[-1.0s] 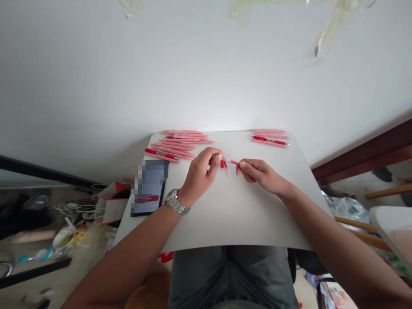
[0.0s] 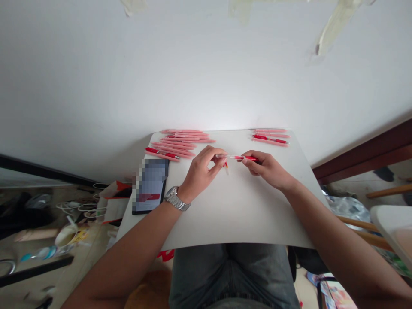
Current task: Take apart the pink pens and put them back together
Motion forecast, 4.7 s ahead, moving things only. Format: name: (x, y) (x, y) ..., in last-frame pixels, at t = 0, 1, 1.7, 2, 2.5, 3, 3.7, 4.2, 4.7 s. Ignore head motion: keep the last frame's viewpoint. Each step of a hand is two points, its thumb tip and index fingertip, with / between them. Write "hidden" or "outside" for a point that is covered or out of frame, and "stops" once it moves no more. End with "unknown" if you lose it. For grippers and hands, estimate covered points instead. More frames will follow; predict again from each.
right hand: (244, 160)/(241, 165) (250, 151)/(244, 166) (244, 162)/(243, 166) (244, 160)/(240, 164) (243, 164)/(244, 160) (244, 162)/(243, 160) (245, 160)/(245, 158) (246, 163)/(243, 161) (247, 159)/(248, 157)

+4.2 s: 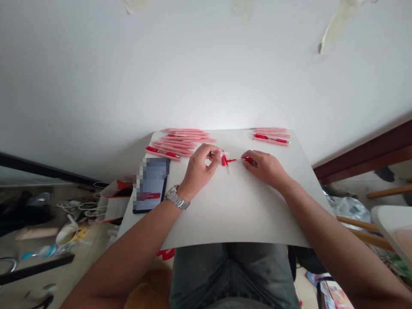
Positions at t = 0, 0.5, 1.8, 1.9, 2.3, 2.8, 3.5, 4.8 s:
small white pen cam: (243, 159) (248, 155) (246, 155) (246, 155) (244, 159) (244, 159) (239, 157) (236, 154)
left hand: (221, 154)/(222, 155) (223, 156)/(225, 154) (223, 158)/(226, 155) (222, 158)/(226, 155) (222, 157)/(225, 156) (222, 157)/(225, 156) (227, 161)/(230, 158) (225, 159)/(227, 157)
right hand: (246, 163)/(243, 160) (247, 158)/(248, 156) (244, 159)/(246, 158) (244, 160)/(246, 159) (241, 165)/(245, 164) (241, 165)/(244, 164) (242, 164)/(247, 160) (247, 153)/(245, 154)

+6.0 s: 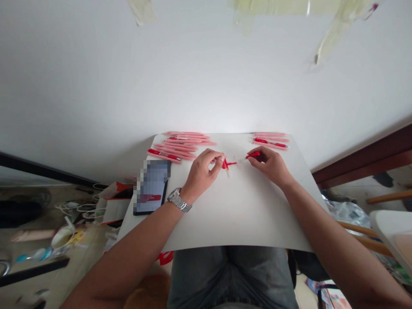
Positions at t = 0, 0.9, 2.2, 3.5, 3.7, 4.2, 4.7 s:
red pen top with clip: (254, 154) (259, 151) (262, 150) (248, 160) (245, 163) (249, 165) (249, 165)
left hand: (224, 158)/(226, 160) (223, 158)/(225, 161) (224, 160)/(228, 162) (216, 157)/(215, 160) (214, 157)/(213, 160) (213, 157)/(211, 161) (208, 156)/(208, 160)
right hand: (249, 159)/(249, 156) (252, 153)/(254, 153) (255, 149)/(257, 151) (247, 161)/(250, 165) (243, 164)/(248, 167) (251, 156)/(258, 164) (267, 163)/(268, 164)

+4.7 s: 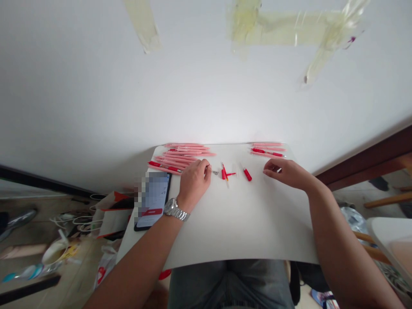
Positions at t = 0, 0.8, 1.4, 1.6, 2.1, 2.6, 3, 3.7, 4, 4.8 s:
left hand: (209, 167)/(208, 170) (208, 166)/(209, 170) (209, 166)/(209, 170) (209, 166)/(209, 170) (209, 167)/(209, 170) (210, 167)/(210, 170) (211, 167)/(211, 170) (211, 171)/(215, 171) stops
right hand: (265, 172)/(267, 172) (265, 178)/(267, 178) (252, 167)/(254, 168) (252, 167)/(253, 168) (251, 167)/(253, 168) (252, 167)/(253, 168) (252, 168)/(253, 168) (252, 168)/(253, 167) (252, 169)/(252, 167) (257, 162)/(258, 165)

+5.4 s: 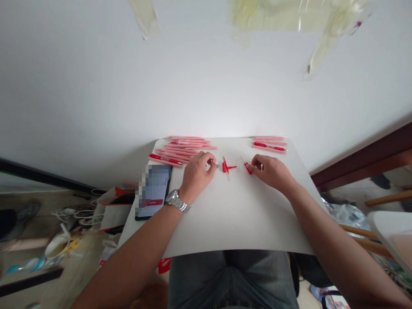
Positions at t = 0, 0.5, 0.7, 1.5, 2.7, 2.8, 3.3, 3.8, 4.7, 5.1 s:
thin red pen plunger: (232, 167) (232, 167) (232, 167) (232, 167) (232, 167) (232, 167) (232, 168) (233, 168) (229, 160) (228, 159)
left hand: (212, 163)/(214, 163) (212, 161)/(215, 162) (212, 161)/(216, 162) (215, 162)/(216, 163) (228, 168)/(230, 167) (228, 168)/(229, 167) (229, 168)/(228, 169) (228, 168)/(228, 170) (223, 163)/(225, 162) (223, 162)/(223, 162)
right hand: (250, 167)/(256, 169) (251, 165)/(258, 167) (246, 170)/(256, 171) (250, 169)/(259, 172) (257, 161)/(257, 160) (256, 161)/(257, 160) (256, 161)/(256, 160) (255, 162)/(255, 161) (255, 159)/(256, 161) (251, 160)/(244, 156)

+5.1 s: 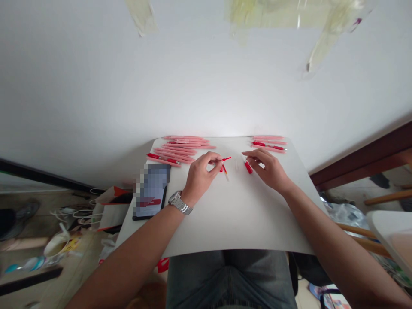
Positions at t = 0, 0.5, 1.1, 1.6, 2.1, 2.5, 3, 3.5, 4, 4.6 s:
thin red pen plunger: (227, 159) (228, 160) (229, 161) (231, 163) (231, 163) (232, 164) (232, 165) stops
small white pen cam: (245, 158) (244, 161) (241, 162) (240, 165) (240, 164) (240, 164) (239, 165) (238, 168) stops
left hand: (221, 162)/(222, 162) (224, 163)/(225, 163) (225, 164)/(226, 163) (225, 165)/(226, 164) (226, 166)/(227, 165) (226, 166)/(227, 165) (227, 167)/(228, 166) (229, 169)/(230, 170) (229, 170)/(231, 170) (231, 169)/(232, 167)
right hand: (250, 160)/(243, 156) (244, 163)/(246, 162) (244, 164)/(242, 162) (243, 166)/(243, 165) (242, 166)/(244, 165) (243, 166)/(245, 165) (242, 167)/(243, 166) (239, 170)/(240, 169) stops

